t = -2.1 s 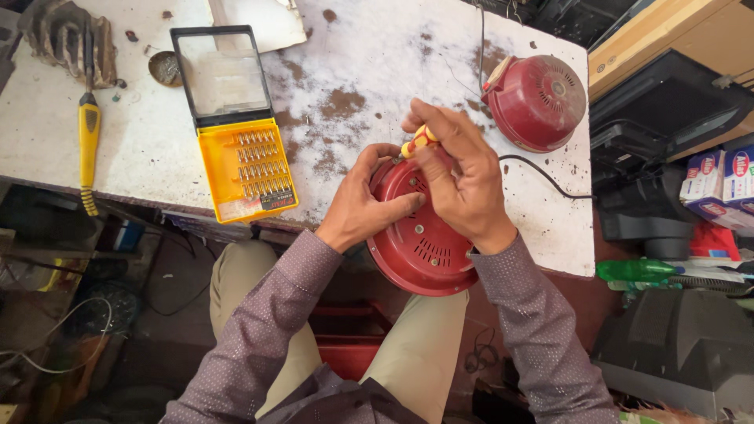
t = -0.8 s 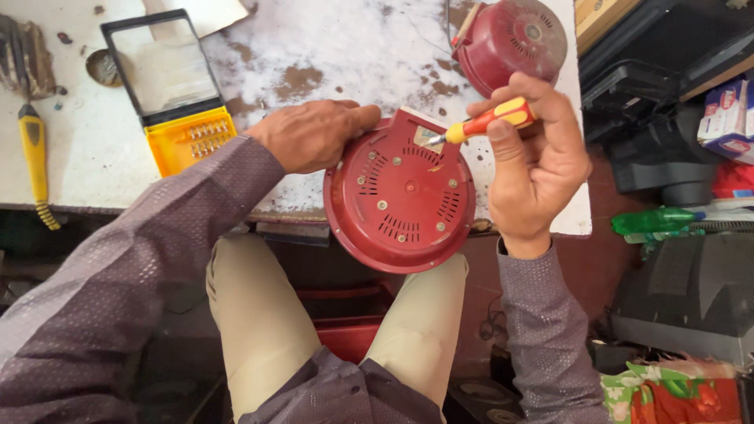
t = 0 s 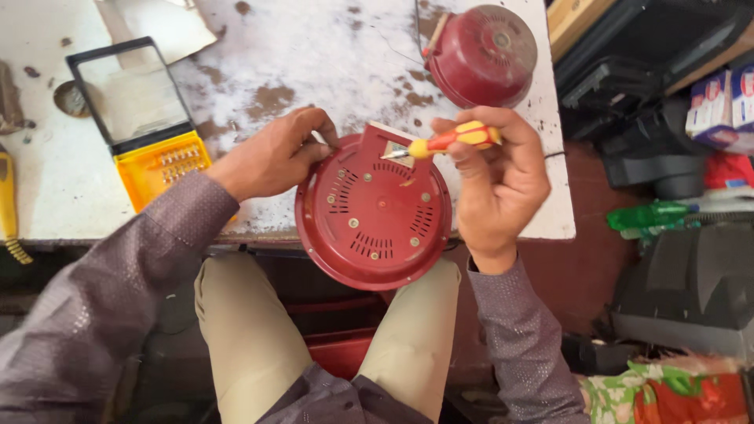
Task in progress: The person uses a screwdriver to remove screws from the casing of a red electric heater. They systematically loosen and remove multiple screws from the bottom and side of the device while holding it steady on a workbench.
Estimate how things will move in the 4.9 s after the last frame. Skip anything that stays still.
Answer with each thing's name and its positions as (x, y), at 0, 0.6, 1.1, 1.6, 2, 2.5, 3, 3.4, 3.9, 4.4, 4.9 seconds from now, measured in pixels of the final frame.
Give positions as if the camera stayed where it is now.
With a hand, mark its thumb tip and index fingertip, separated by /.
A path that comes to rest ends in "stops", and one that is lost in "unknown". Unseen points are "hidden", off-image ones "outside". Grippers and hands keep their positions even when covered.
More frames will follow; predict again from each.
red and yellow screwdriver: (448, 141) (355, 132) (337, 137) (332, 140) (325, 139) (325, 148) (325, 146) (376, 120) (503, 154) (571, 177) (576, 180)
left hand: (325, 150)/(331, 140) (333, 156)/(345, 146) (335, 155)/(345, 145) (336, 155)/(343, 144) (335, 154)/(341, 145) (335, 155)/(343, 145) (329, 156)/(337, 145) (324, 146)/(330, 140) (327, 136)/(330, 130) (313, 115)/(292, 112) (251, 119)/(261, 109)
right hand: (455, 143)/(475, 119) (353, 133)/(355, 108) (347, 144)/(317, 107) (341, 147)/(308, 117) (335, 148)/(300, 108) (322, 151)/(301, 129) (322, 177)/(303, 122) (379, 125)/(375, 87) (513, 157)/(544, 121) (585, 179)/(624, 151) (592, 193)/(626, 162)

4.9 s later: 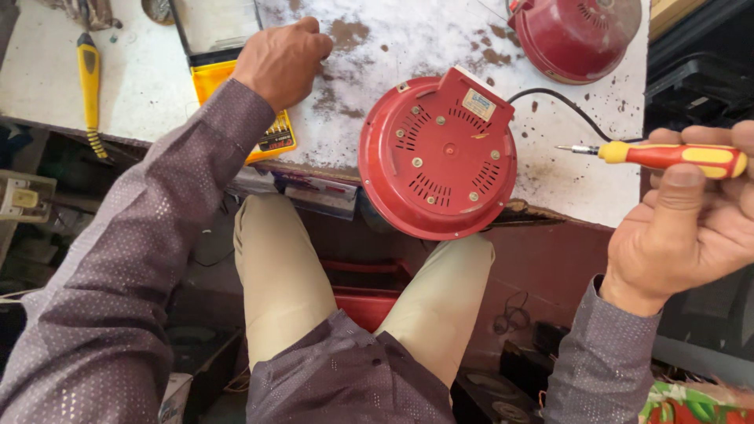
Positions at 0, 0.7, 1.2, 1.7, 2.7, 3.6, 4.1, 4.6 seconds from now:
red round electric heater: (438, 155) (441, 157) (453, 150) (453, 129) (484, 123) (425, 120) stops
red and yellow screwdriver: (660, 155) (559, 145) (522, 185) (473, 230) (545, 133) (485, 122) (560, 84) (510, 108)
left hand: (320, 51)/(331, 43) (421, 224)/(366, 158) (447, 198)/(384, 119) (475, 189)/(440, 78) (479, 207)/(536, 53) (426, 185)/(420, 58) (425, 180)/(430, 46) (414, 180)/(424, 47)
right hand: (677, 171)/(724, 141) (552, 126)/(550, 103) (505, 166)/(501, 160) (492, 164)/(467, 169) (498, 144)/(547, 64) (460, 126)/(465, 62) (579, 90)/(623, 48) (520, 109)/(568, 73)

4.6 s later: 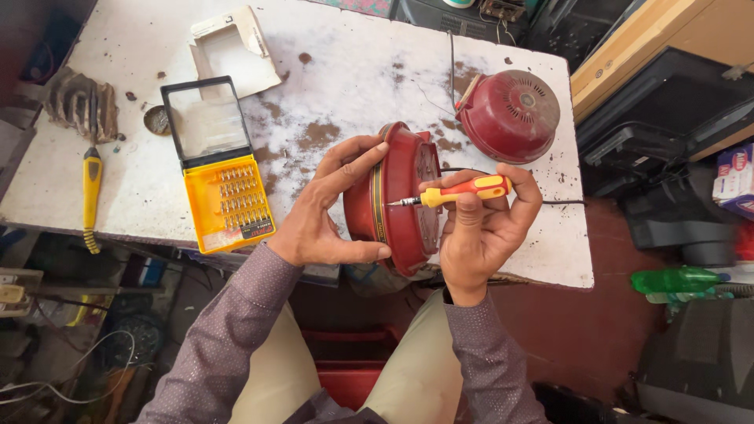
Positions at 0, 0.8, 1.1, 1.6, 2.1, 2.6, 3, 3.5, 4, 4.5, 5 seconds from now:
red round electric heater: (394, 199) (402, 205) (412, 209) (415, 203) (425, 192) (450, 194) (437, 209) (436, 210) (437, 210) stops
red and yellow screwdriver: (459, 192) (478, 195) (479, 193) (483, 191) (488, 224) (459, 248) (457, 246) (467, 261) (469, 247) (489, 233) (471, 248)
left hand: (385, 256)/(384, 147) (401, 256)/(395, 151) (409, 259)/(404, 157) (426, 252)/(404, 145) (419, 238)/(425, 124) (414, 240)/(473, 148) (416, 226)/(477, 162) (423, 247)/(478, 175) (432, 250)/(482, 177) (443, 247)/(491, 179) (438, 245)/(490, 176)
right hand: (467, 194)/(503, 163) (502, 196)/(515, 177) (503, 199)/(515, 190) (488, 189)/(506, 179) (500, 223)/(499, 205) (451, 255)/(454, 221) (449, 249)/(450, 218) (452, 257)/(457, 227) (469, 255)/(460, 237) (486, 244)/(479, 232) (464, 247)/(461, 235)

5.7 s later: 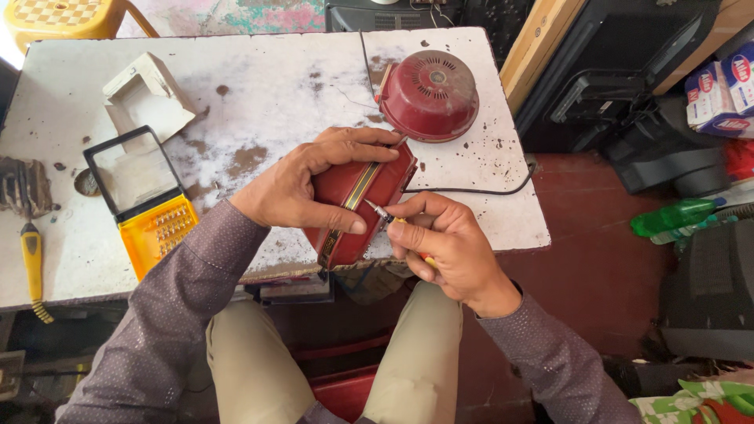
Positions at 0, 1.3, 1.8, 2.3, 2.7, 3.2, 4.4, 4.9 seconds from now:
red round electric heater: (358, 200) (366, 205) (372, 208) (367, 210) (372, 212) (364, 209) (373, 208) (344, 190)
red and yellow screwdriver: (406, 233) (421, 226) (435, 257) (414, 231) (437, 255) (416, 231) (462, 198) (408, 161)
left hand: (360, 236)/(392, 157) (378, 244)/(411, 167) (381, 250)/(412, 162) (380, 254)/(413, 176) (384, 256)/(417, 182) (380, 255)/(410, 178) (380, 280)/(383, 156) (323, 200)/(323, 122)
right hand: (397, 226)/(391, 215) (414, 227)/(403, 211) (429, 230)/(421, 228) (418, 234)/(420, 228) (435, 222)/(428, 234) (416, 236)/(427, 232) (443, 198)/(442, 198) (378, 175)/(388, 136)

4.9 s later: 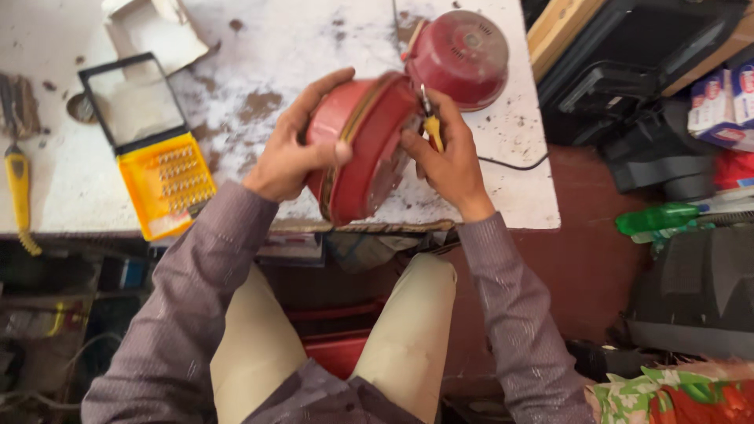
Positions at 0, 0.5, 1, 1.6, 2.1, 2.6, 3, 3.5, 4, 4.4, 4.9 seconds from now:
red round electric heater: (364, 147) (336, 137) (335, 153) (325, 154) stops
red and yellow screwdriver: (432, 125) (380, 84) (388, 66) (448, 175) (404, 190) (382, 190) (372, 195) (375, 194) (373, 201) (382, 199) (376, 195)
left hand: (346, 153)/(350, 70) (260, 87)/(294, 62) (245, 119)/(264, 102) (321, 204)/(248, 146) (361, 235)/(242, 168) (364, 230)/(252, 154) stops
right hand: (401, 135)/(413, 96) (337, 104)/(361, 77) (376, 68)/(365, 71) (445, 177)/(462, 152) (395, 199)/(413, 162) (374, 198)/(376, 163) (380, 191)/(357, 176) (367, 211)/(357, 166) (376, 209)/(361, 176) (377, 211)/(371, 174) (382, 194)/(360, 173)

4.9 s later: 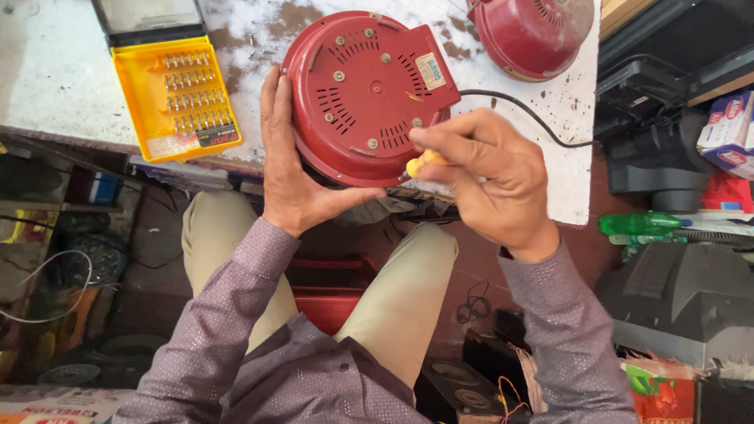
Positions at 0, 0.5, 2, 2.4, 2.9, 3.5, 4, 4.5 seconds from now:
red and yellow screwdriver: (425, 164) (442, 157) (426, 170) (425, 168) (424, 173) (409, 165) (384, 159) (379, 159)
right hand: (429, 163)/(415, 134) (410, 168)/(435, 112) (432, 181)/(422, 158) (432, 173)/(421, 149) (420, 180)/(408, 155) (403, 206)/(406, 141) (376, 166)/(391, 124) (371, 164)/(377, 126)

